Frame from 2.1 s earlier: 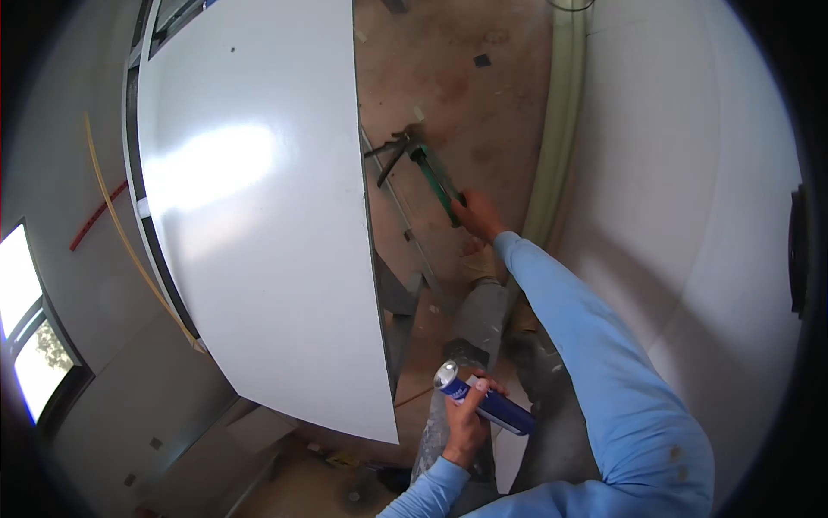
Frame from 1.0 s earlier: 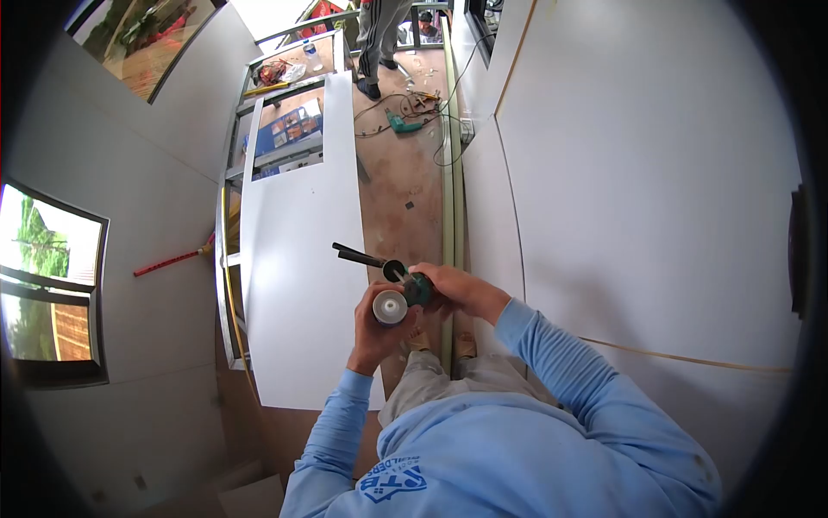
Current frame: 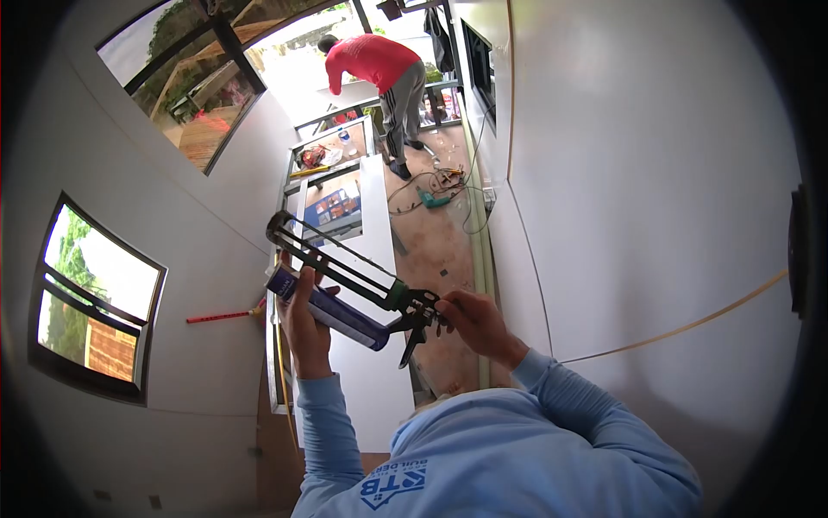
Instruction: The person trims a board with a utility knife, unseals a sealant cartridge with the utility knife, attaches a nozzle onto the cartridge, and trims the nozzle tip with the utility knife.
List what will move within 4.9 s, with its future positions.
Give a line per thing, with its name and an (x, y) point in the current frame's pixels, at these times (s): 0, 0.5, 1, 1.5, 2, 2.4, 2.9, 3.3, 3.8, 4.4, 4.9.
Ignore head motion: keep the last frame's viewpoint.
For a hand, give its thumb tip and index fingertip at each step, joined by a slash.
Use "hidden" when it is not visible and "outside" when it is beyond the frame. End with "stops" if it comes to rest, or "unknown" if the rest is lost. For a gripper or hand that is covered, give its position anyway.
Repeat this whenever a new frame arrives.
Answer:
green caulking gun: (369, 287) (351, 298) (339, 296) (342, 294) (349, 290) (353, 296) (431, 337) (433, 334) (406, 342) (373, 298) (380, 298)
blue sealant cartridge: (330, 310) (364, 335) (351, 332) (351, 329) (359, 324) (365, 332) (388, 382) (425, 379) (407, 388) (390, 328) (394, 330)
left hand: (309, 269)/(287, 250) (338, 302)/(349, 283) (319, 296)/(322, 273) (323, 289)/(331, 280) (326, 284)/(336, 279) (334, 287)/(351, 289) (403, 356)/(401, 355) (444, 367)/(438, 356) (426, 354)/(422, 358) (405, 330)/(394, 319) (408, 329)/(397, 317)
right hand: (440, 303)/(438, 309) (409, 334)/(416, 332) (412, 319)/(399, 331) (420, 317)/(408, 326) (418, 333)/(422, 325) (407, 327)/(414, 320) (450, 329)/(453, 346) (439, 343)/(446, 358) (435, 317)/(457, 331) (479, 281)/(476, 292) (486, 318)/(504, 293)

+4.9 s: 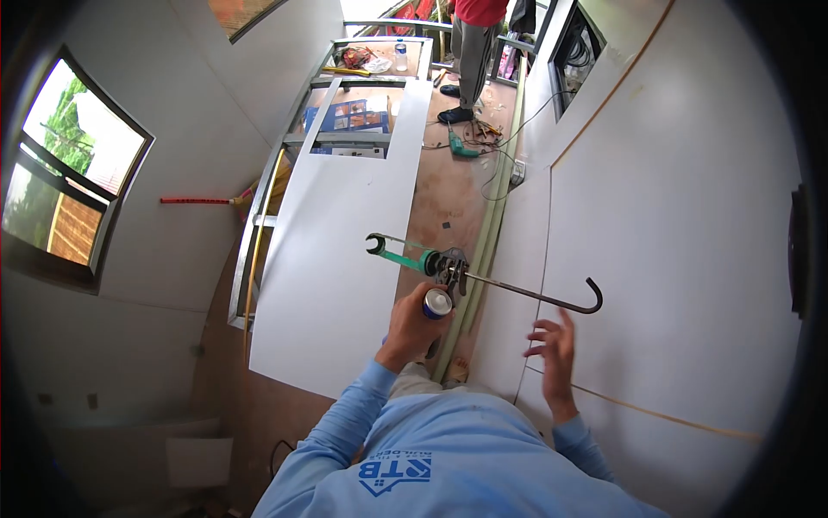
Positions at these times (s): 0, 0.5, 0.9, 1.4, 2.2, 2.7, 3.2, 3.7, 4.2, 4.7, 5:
green caulking gun: (431, 263) (484, 270) (465, 276) (439, 328) (298, 430) (219, 464) (183, 451) (135, 405) (126, 387) (123, 336) (126, 313)
blue sealant cartridge: (436, 306) (434, 314) (415, 316) (401, 375) (284, 461) (228, 493) (165, 478) (127, 412) (119, 389) (127, 322) (129, 293)
left hand: (454, 311)/(443, 292) (460, 320)/(451, 298) (398, 279)/(388, 240) (363, 354)/(341, 324) (256, 448)/(250, 444) (202, 482)/(210, 482) (155, 497)/(160, 488) (107, 409)/(118, 410) (98, 382)/(104, 384) (111, 303)/(123, 302) (120, 270)/(129, 273)
right hand: (551, 336)/(559, 308) (509, 290)/(482, 287) (514, 290)/(480, 297) (477, 341)/(454, 345) (328, 431)/(321, 437) (226, 473)/(229, 466) (192, 459)/(187, 450) (145, 410)/(145, 406) (131, 396)/(128, 389) (119, 349)/(118, 340) (122, 330)/(127, 321)

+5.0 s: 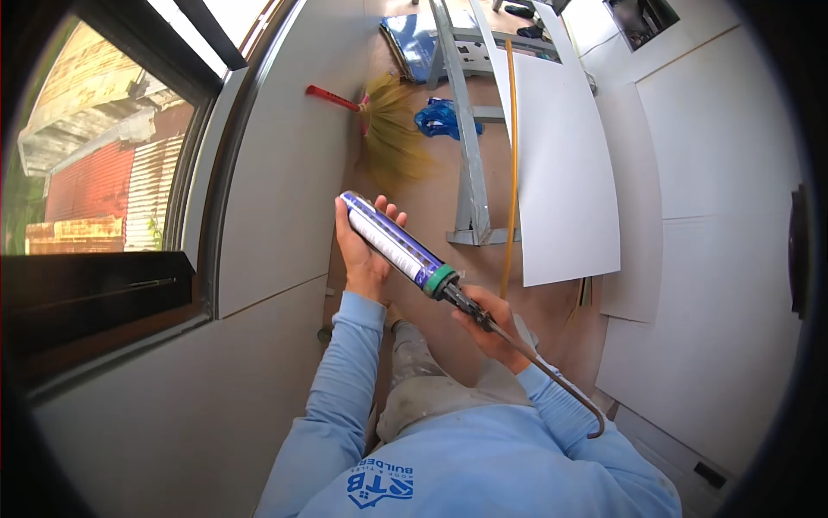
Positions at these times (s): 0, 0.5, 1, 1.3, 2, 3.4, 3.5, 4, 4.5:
green caulking gun: (440, 281) (392, 153) (371, 81) (368, 103) (386, 113) outside outside hidden hidden
blue sealant cartridge: (391, 241) (365, 88) (368, 77) (366, 103) (390, 115) outside outside hidden hidden
white plastic nozzle: hidden hidden hidden (469, 132) hidden outside outside hidden hidden
left hand: (336, 200)/(368, 198) (332, 30)/(368, 35) (361, 60)/(377, 72) (365, 96)/(368, 106) (388, 110)/(388, 119) outside outside unknown
right hand: (454, 322)/(455, 295) (462, 223)/(465, 216) (432, 137)/(434, 141) (452, 142)/(460, 143) (469, 149)/(475, 145) outside outside unknown

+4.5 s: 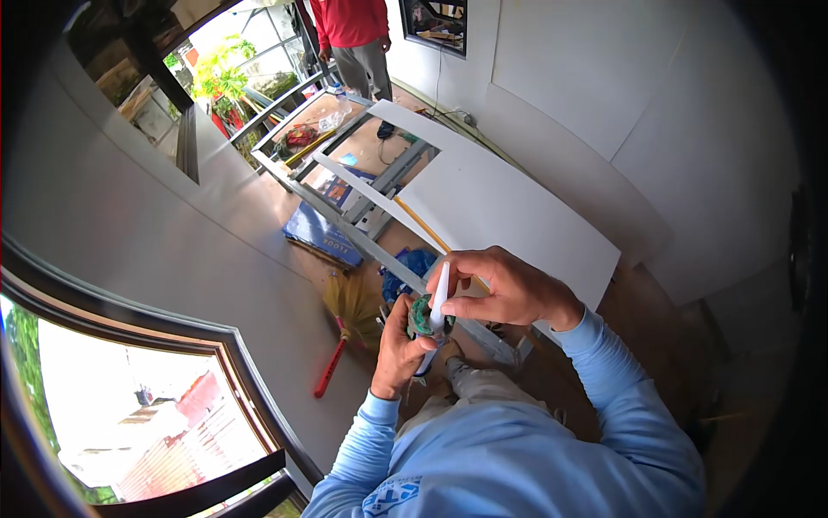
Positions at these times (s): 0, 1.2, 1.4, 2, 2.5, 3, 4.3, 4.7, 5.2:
green caulking gun: (419, 321) (471, 417) (477, 431) (481, 465) (518, 497) (608, 506) (660, 511) (651, 505) (639, 499)
blue sealant cartridge: (427, 350) (471, 444) (476, 456) (486, 480) (518, 499) (605, 508) (659, 512) (650, 507) (639, 502)
white plastic nozzle: (440, 293) (510, 431) (516, 448) (522, 489) outside (639, 515) (665, 517) (654, 512) (639, 497)
left hand: (431, 346)/(424, 316) (480, 446)/(474, 393) (484, 462)/(481, 408) (488, 492)/(489, 428) (519, 506)/(529, 463) (621, 509)/(626, 478) (659, 517)/(656, 511) (648, 510)/(648, 506) (638, 499)/(636, 499)
right hand: (448, 310)/(440, 295) (491, 438)/(498, 417) (495, 455)/(507, 433) (501, 489)/(513, 471) outside/(566, 509) outside/(636, 512) (664, 514)/(663, 512) (654, 510)/(652, 508) (623, 492)/(622, 490)

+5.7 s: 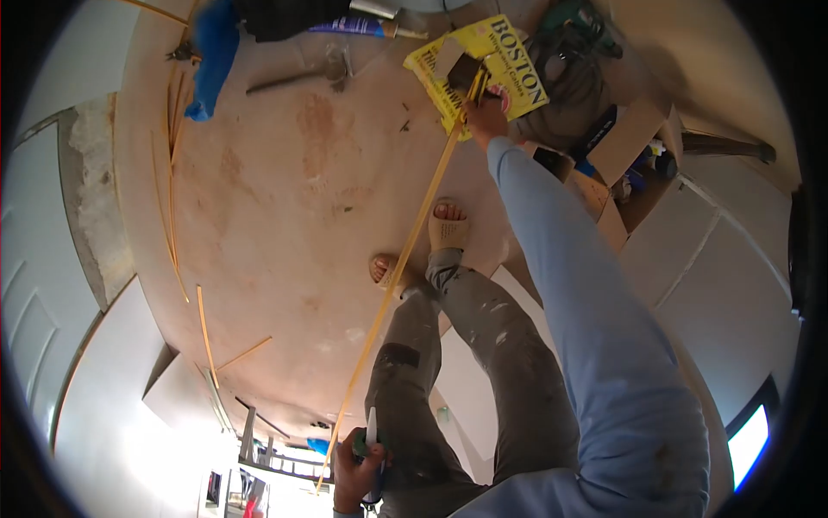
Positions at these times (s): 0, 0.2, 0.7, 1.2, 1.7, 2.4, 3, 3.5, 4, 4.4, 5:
green caulking gun: (364, 453) (371, 453) outside hidden hidden hidden hidden hidden hidden hidden hidden
blue sealant cartridge: (374, 479) (375, 479) outside hidden hidden hidden hidden hidden hidden hidden hidden
white plastic nozzle: (371, 425) (378, 420) outside hidden hidden hidden hidden hidden hidden hidden hidden
yellow utility knife: (477, 88) (476, 99) outside hidden hidden hidden hidden hidden hidden hidden hidden
left hand: (380, 443)/(379, 444) (386, 440)/(386, 441) outside unknown
right hand: (463, 102)/(477, 103) (465, 119)/(471, 124) outside unknown

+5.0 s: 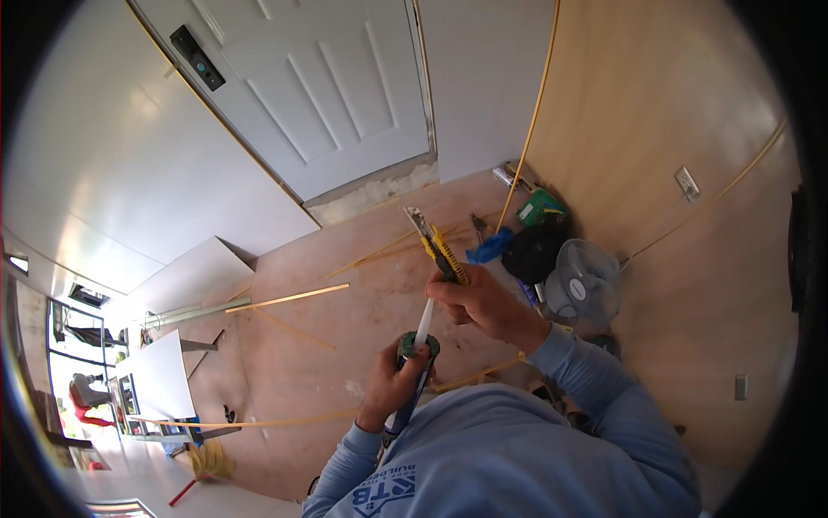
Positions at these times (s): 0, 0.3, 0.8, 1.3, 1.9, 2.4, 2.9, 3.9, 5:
green caulking gun: (410, 378) (416, 385) (450, 408) (471, 433) (473, 431) (477, 416) (467, 393) (465, 396) (491, 395)
blue sealant cartridge: (406, 399) (412, 404) (435, 437) (456, 456) (456, 449) (463, 432) (455, 411) hidden (477, 406)
white plastic nozzle: (424, 322) (431, 326) (466, 387) (481, 398) (496, 409) (499, 396) (487, 371) (481, 381) (506, 385)
yellow utility knife: (440, 251) (452, 273) (490, 361) (515, 397) (565, 343) (544, 363) (537, 365) (547, 372) (552, 400)
left hand: (424, 345)/(428, 354) (430, 353)/(432, 362) (468, 399)/(464, 404) (488, 424)/(482, 426) (493, 423)/(480, 431) (500, 405)/(485, 415) (484, 386)/(473, 389) (478, 396)/(467, 397) (503, 395)/(491, 399)
right hand: (433, 286)/(436, 297) (449, 293)/(448, 297) (509, 371)/(498, 356) (535, 391)/(533, 381) (572, 360)/(578, 350) (544, 376)/(537, 381) (545, 377)/(549, 382) (540, 383)/(540, 385) (547, 400)/(541, 410)

